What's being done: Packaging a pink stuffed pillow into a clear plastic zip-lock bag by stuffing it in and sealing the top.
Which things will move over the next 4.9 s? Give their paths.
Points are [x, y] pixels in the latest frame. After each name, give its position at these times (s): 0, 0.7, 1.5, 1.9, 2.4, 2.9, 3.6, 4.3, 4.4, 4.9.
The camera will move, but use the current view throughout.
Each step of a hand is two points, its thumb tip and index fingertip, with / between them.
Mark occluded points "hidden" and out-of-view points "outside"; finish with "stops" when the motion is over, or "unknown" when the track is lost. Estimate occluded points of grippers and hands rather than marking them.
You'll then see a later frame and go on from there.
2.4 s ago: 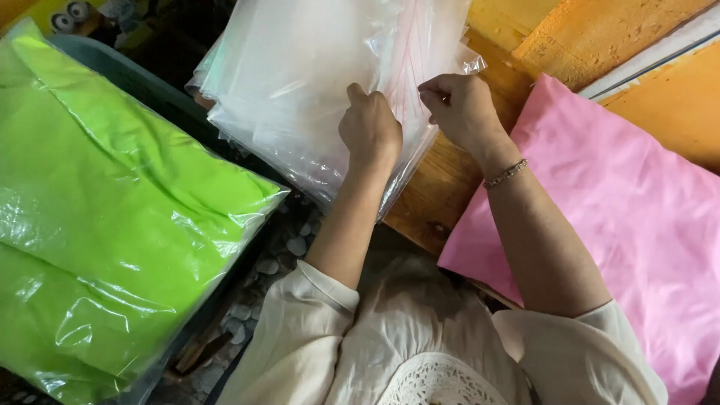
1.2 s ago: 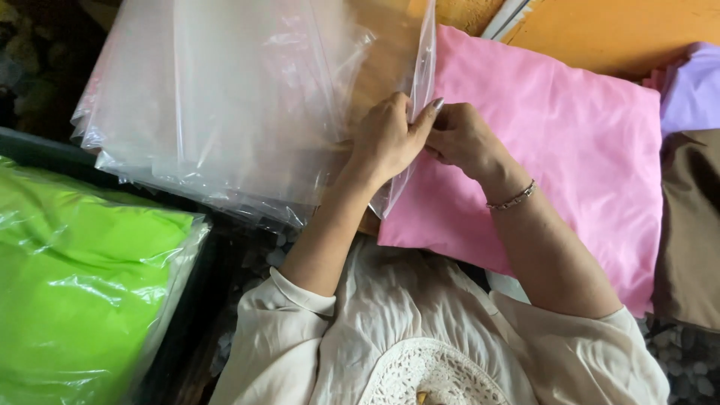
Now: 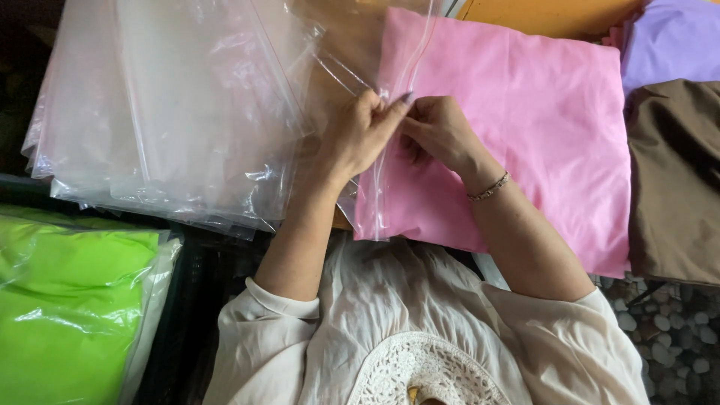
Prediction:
pink stuffed pillow: [501, 137] [501, 137] [501, 137] [501, 137] [513, 150] [529, 139] [552, 143] [530, 137] [531, 132] [511, 133]
clear plastic zip-lock bag: [276, 107] [293, 94] [293, 87] [293, 88] [279, 94] [292, 92] [277, 96] [345, 80] [343, 82] [359, 80]
left hand: [407, 106]/[386, 126] [323, 89]/[333, 70] [387, 95]/[380, 50] [438, 173]/[417, 100] [430, 172]/[411, 127] [413, 94]/[416, 50] [396, 79]/[382, 53] [483, 101]/[506, 78] [465, 114]/[483, 82] [474, 123]/[501, 106]
right hand: [390, 125]/[397, 137] [479, 141]/[490, 149] [494, 92]/[485, 79] [492, 75]/[511, 20] [496, 137]/[502, 113] [560, 141]/[566, 90] [580, 123]/[553, 109] [552, 119]/[527, 89] [564, 127]/[554, 64] [514, 108]/[496, 88]

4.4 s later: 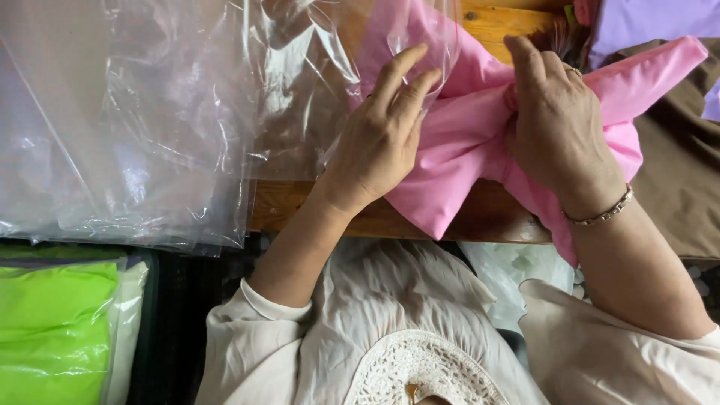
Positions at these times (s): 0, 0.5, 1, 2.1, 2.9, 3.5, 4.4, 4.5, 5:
pink stuffed pillow: [495, 118] [474, 121] [484, 98] [462, 102] [458, 91] [455, 112] [416, 120] [409, 112] [420, 89]
clear plastic zip-lock bag: [281, 84] [304, 78] [313, 50] [307, 62] [306, 72] [301, 83] [304, 75] [306, 74] [351, 66]
left hand: [421, 106]/[434, 71] [433, 115]/[459, 94] [334, 126]/[333, 112] [422, 153]/[426, 97] [468, 100]/[458, 42] [469, 105]/[448, 88] [473, 55]/[471, 19] [488, 50]/[493, 13] [570, 119]/[592, 72]
right hand: [529, 111]/[513, 42] [475, 94]/[454, 73] [515, 69]/[491, 54] [435, 103]/[442, 98] [473, 122]/[518, 51] [529, 108]/[588, 52] [484, 138]/[480, 128] [463, 132]/[470, 141] [529, 101]/[534, 120]

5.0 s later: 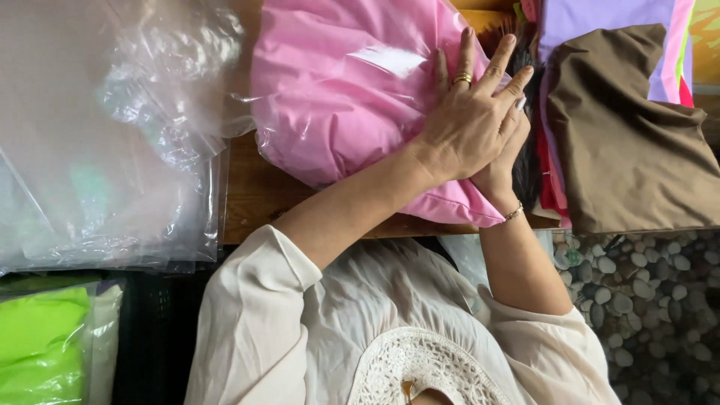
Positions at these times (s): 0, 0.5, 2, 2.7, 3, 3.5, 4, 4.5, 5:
pink stuffed pillow: [377, 96] [385, 110] [352, 96] [340, 105] [407, 122] [358, 113] [335, 115] [319, 109] [328, 104]
clear plastic zip-lock bag: [309, 79] [301, 88] [309, 96] [318, 106] [402, 122] [359, 119] [347, 119] [337, 113] [347, 113]
left hand: [519, 112]/[533, 67] [400, 92]/[375, 36] [483, 194]/[458, 176] [476, 124]/[455, 66] [505, 156]/[503, 86] [477, 139]/[462, 78] [476, 103]/[459, 52] [454, 103]/[462, 91] [526, 100]/[496, 110]
right hand: [479, 98]/[486, 116] [483, 181]/[512, 122] [435, 145]/[440, 126] [467, 100]/[450, 90] [618, 136]/[534, 84] [527, 125]/[465, 83] [528, 102]/[470, 110] [527, 84]/[456, 62] [524, 88]/[487, 91]

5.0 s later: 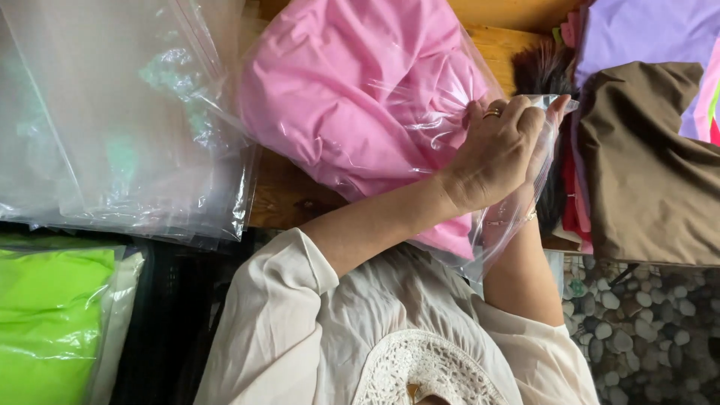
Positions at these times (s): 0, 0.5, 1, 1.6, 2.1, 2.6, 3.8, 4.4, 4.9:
pink stuffed pillow: [371, 101] [404, 120] [404, 118] [398, 106] [395, 109] [408, 134] [421, 133] [419, 91] [432, 107]
clear plastic zip-lock bag: [388, 113] [421, 130] [420, 128] [407, 117] [405, 120] [415, 150] [422, 144] [420, 96] [443, 111]
dark feather duster: [546, 96] [546, 96] [546, 96] [549, 127] [593, 109] [482, 74] [517, 69] [492, 25] [492, 25]
left hand: [570, 118]/[537, 125] [465, 130]/[436, 74] [431, 124]/[422, 61] [468, 165]/[471, 110] [452, 212]/[469, 138] [449, 245]/[470, 198] [360, 71]/[311, 52] [366, 101]/[334, 99] [389, 120]/[382, 101]
right hand: [569, 106]/[531, 105] [634, 118]/[549, 92] [565, 165]/[541, 156] [554, 217]/[567, 195] [577, 220]/[576, 208] [524, 160]/[531, 132] [503, 140]/[519, 137] [489, 99]/[504, 86] [537, 175]/[561, 175]

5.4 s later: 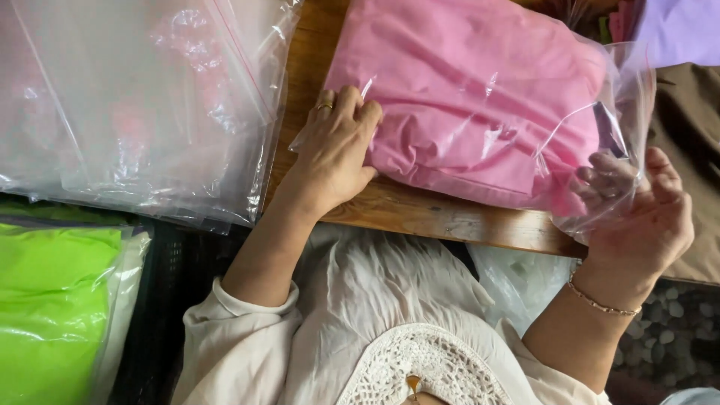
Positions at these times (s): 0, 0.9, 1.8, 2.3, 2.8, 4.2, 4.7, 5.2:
pink stuffed pillow: [467, 101] [461, 100] [445, 97] [442, 86] [453, 74] [452, 72] [455, 80] [449, 97]
clear plastic zip-lock bag: [478, 107] [477, 107] [456, 101] [453, 92] [458, 80] [457, 75] [463, 83] [458, 103]
left hand: [371, 178]/[369, 130] [373, 149]/[366, 139] [420, 157]/[430, 102] [424, 142]/[404, 106] [401, 133]/[368, 93] [449, 160]/[405, 114] [409, 123]/[405, 70] [391, 153]/[390, 111]
right hand: [659, 179]/[649, 155] [545, 209]/[554, 198] [543, 207]/[530, 173] [475, 202]/[471, 193] [467, 194]/[466, 188] [487, 187]/[488, 192] [571, 164]/[556, 168] [579, 190]/[569, 174]

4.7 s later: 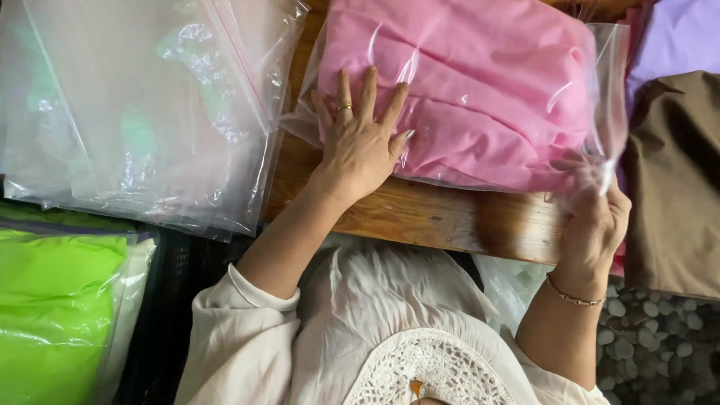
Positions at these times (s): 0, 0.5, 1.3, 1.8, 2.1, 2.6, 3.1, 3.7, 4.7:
pink stuffed pillow: [456, 90] [449, 106] [447, 106] [446, 114] [455, 103] [450, 103] [420, 95] [427, 114] [426, 117]
clear plastic zip-lock bag: [464, 92] [458, 112] [457, 112] [454, 118] [460, 109] [452, 108] [428, 100] [434, 119] [447, 124]
left hand: [410, 132]/[406, 80] [391, 162]/[390, 121] [484, 154]/[477, 76] [442, 131]/[420, 76] [427, 195]/[408, 140] [452, 178]/[419, 93] [467, 189]/[428, 96] [464, 164]/[417, 109] [462, 160]/[421, 119]
right hand: [574, 175]/[559, 178] [583, 201]/[573, 185] [469, 211]/[454, 176] [540, 200]/[534, 196] [582, 174]/[558, 192] [562, 171]/[544, 147] [464, 171]/[480, 196] [528, 157]/[542, 149] [666, 176]/[694, 167]

